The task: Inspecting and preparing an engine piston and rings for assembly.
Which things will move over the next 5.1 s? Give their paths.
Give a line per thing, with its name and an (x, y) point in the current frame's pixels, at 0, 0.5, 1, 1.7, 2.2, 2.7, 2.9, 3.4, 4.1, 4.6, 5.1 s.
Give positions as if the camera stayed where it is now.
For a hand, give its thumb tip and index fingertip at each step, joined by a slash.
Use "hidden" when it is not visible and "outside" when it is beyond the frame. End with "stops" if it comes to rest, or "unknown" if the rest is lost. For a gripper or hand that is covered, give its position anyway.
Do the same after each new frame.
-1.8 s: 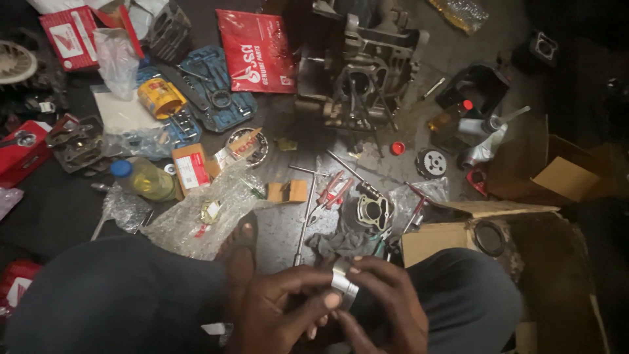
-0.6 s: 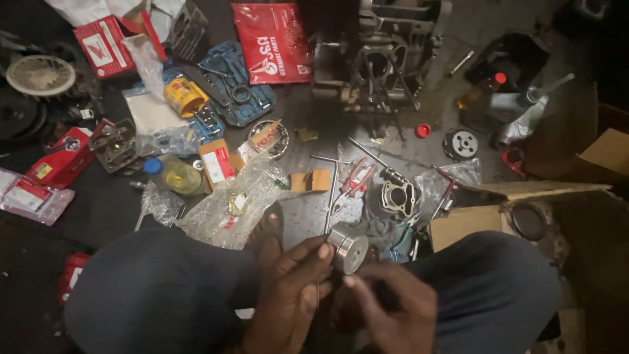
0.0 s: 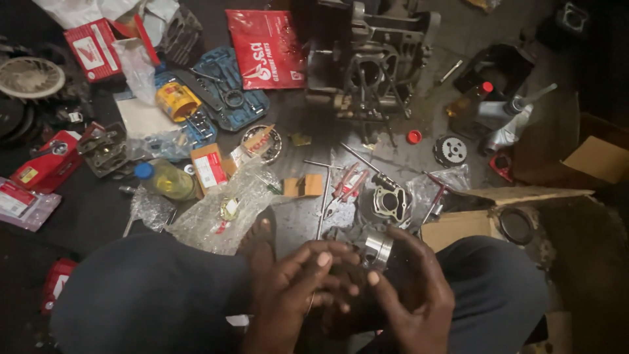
silver engine piston: (375, 250) (400, 301) (384, 314) (377, 298) (361, 308) (366, 307) (371, 303) (375, 297) (379, 290) (385, 287) (391, 288)
thin silver-edged piston ring: (313, 299) (326, 301) (326, 294) hidden hidden hidden hidden hidden hidden hidden hidden
left hand: (326, 258)/(344, 252) (274, 238)/(365, 262) (303, 237)/(368, 265) (362, 303)/(378, 283) (360, 291)/(380, 278) (361, 285)/(389, 275) (364, 288)/(391, 284) (351, 301)/(380, 298) (343, 286)/(345, 257) (330, 265)/(331, 247) (322, 251)/(327, 239)
right hand: (371, 274)/(396, 231) (393, 296)/(378, 281) (362, 353)/(328, 271) (346, 314)/(322, 271) (346, 323)/(327, 294) (350, 319)/(340, 282) (344, 307)/(333, 279) (360, 335)/(333, 293) (348, 290)/(353, 244) (348, 289)/(369, 238) (356, 289)/(374, 234)

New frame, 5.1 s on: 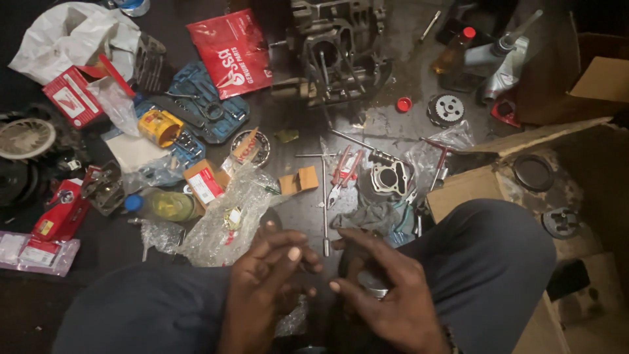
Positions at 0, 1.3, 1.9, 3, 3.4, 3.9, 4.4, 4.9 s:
silver engine piston: (369, 280) (359, 283) (370, 253) (326, 272) (326, 273) (336, 282) (340, 266) (331, 249)
left hand: (296, 254)/(302, 239) (323, 274)/(328, 259) (312, 260)/(309, 240) (291, 262)/(312, 266) (291, 257)/(323, 258) (304, 269)/(335, 265) (312, 266)/(335, 250) (309, 260)/(322, 239)
right hand: (335, 287)/(343, 228) (336, 284)/(332, 231) (366, 270)/(358, 221) (353, 263)/(345, 252) (356, 262)/(348, 250) (372, 257)/(369, 241) (401, 238)/(407, 215) (352, 272)/(355, 262)

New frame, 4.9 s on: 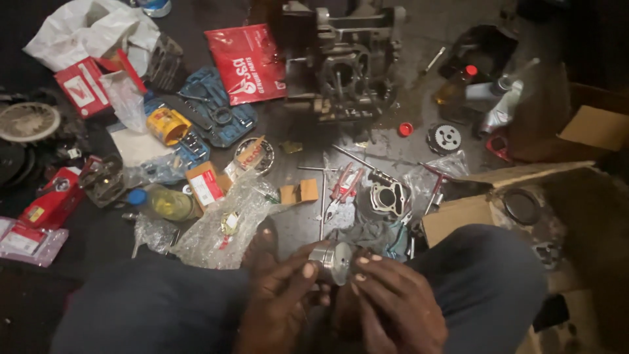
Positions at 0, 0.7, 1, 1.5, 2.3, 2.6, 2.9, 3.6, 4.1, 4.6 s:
silver engine piston: (332, 262) (328, 261) (329, 270) (321, 270) (315, 266) (327, 282) (341, 295) (347, 297) (336, 319) (339, 318)
thin silver-edged piston ring: hidden (299, 320) (298, 327) (289, 334) hidden hidden hidden (302, 345) (306, 279) (307, 284)
thin dark piston ring: hidden (336, 285) (341, 285) (344, 281) (343, 283) (361, 286) hidden hidden hidden hidden
left hand: (310, 270)/(323, 251) (308, 266)/(325, 261) (312, 269)/(331, 273) (308, 270)/(326, 283) (316, 292)/(326, 279) (324, 308)/(336, 278) (334, 320)/(350, 287) (330, 314)/(349, 302) (323, 348)/(327, 328) (325, 350)/(334, 326)
right hand: (354, 284)/(359, 274) (353, 305)/(345, 286) (356, 301)/(353, 289) (360, 301)/(354, 289) (358, 304)/(348, 289) (372, 291)/(376, 278) (366, 279)/(370, 266) (379, 293)/(374, 287) (362, 308)/(363, 298) (366, 315)/(366, 304)

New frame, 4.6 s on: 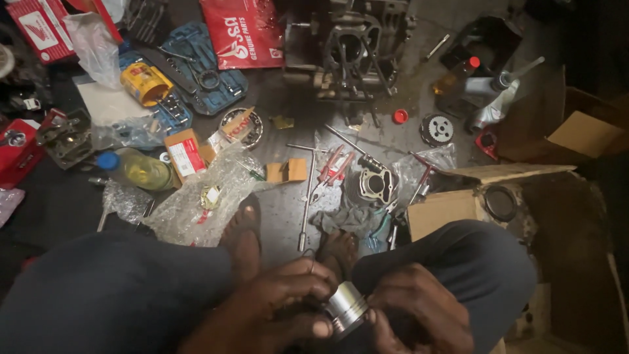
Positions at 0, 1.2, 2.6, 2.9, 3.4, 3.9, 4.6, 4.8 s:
silver engine piston: (345, 308) (349, 281) (332, 252) (334, 251) (336, 261) (339, 268) (344, 276) (349, 290)
thin silver-edged piston ring: (311, 270) (314, 260) hidden hidden (293, 247) (286, 260) (300, 258) (302, 265)
left hand: (329, 340)/(338, 315) (331, 302)/(337, 297) (323, 268)/(338, 243) (335, 275)/(340, 244) (344, 287)/(327, 275) (347, 291)/(321, 291) (337, 305)/(326, 286) (339, 308)/(330, 292)
right hand: (373, 306)/(375, 296) (378, 281)/(380, 274) (341, 291)/(349, 280) (344, 286)/(359, 276) (358, 290)/(370, 291) (414, 280)/(437, 279) (367, 302)/(362, 251) (359, 309)/(354, 253)

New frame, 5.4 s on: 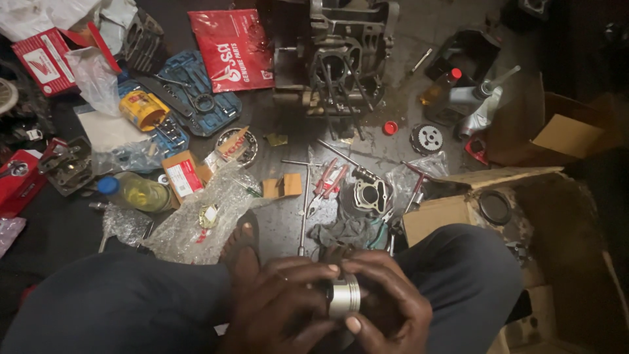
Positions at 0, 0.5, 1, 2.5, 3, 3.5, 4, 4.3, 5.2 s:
silver engine piston: (343, 296) (341, 298) (337, 294) (338, 289) (321, 278) (319, 258) (319, 263) stops
thin silver-edged piston ring: (283, 277) (288, 286) (290, 278) (292, 266) (295, 291) (299, 316) (290, 322) (283, 319) (283, 318)
thin dark piston ring: hidden hidden hidden hidden hidden (343, 277) (333, 280) (345, 288) (357, 273)
left hand: (334, 324)/(320, 305) (329, 317)/(311, 318) (331, 319)/(312, 314) (330, 319)/(334, 271) (319, 298)/(323, 251) (307, 268)/(320, 242) (305, 272)/(324, 251) (305, 278)/(323, 250) (299, 273)/(319, 248)
right hand: (349, 312)/(349, 266) (362, 311)/(345, 268) (361, 305)/(342, 264) (372, 288)/(343, 259) (377, 272)/(379, 257) (359, 286)/(358, 271) (344, 295)/(343, 280) (357, 297)/(359, 282) (371, 289)/(377, 269)

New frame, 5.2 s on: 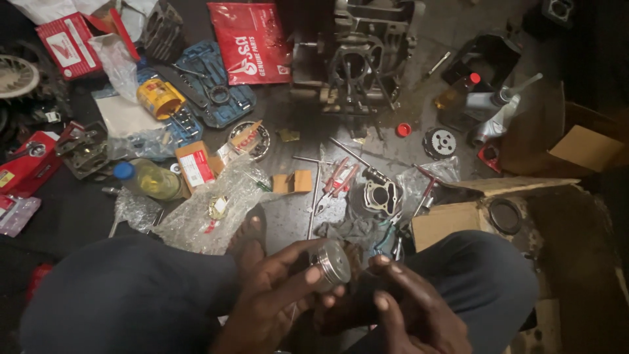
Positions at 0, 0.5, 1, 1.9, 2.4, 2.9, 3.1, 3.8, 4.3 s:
silver engine piston: (329, 265) (325, 260) (316, 257) (310, 253) (317, 252) (334, 265) (332, 264) stops
thin silver-edged piston ring: (294, 315) hidden hidden hidden (291, 310) (290, 299) (290, 295) hidden hidden
thin dark piston ring: (370, 275) (369, 284) (352, 280) (342, 279) (337, 278) (357, 290) (346, 289) stops
left hand: (312, 271)/(331, 247) (306, 263)/(330, 245) (296, 261)/(321, 243) (290, 253)/(316, 241) (300, 257)/(318, 239) (341, 299)/(324, 242) (340, 296)/(323, 242) (337, 293)/(323, 241) (336, 299)/(325, 244)
right hand: (382, 292)/(390, 272) (389, 281)/(399, 272) (369, 291)/(379, 282) (348, 295)/(355, 281) (345, 301)/(349, 286) (370, 300)/(377, 293) (354, 302)/(359, 292) (351, 304)/(358, 291) (357, 301)/(355, 289)

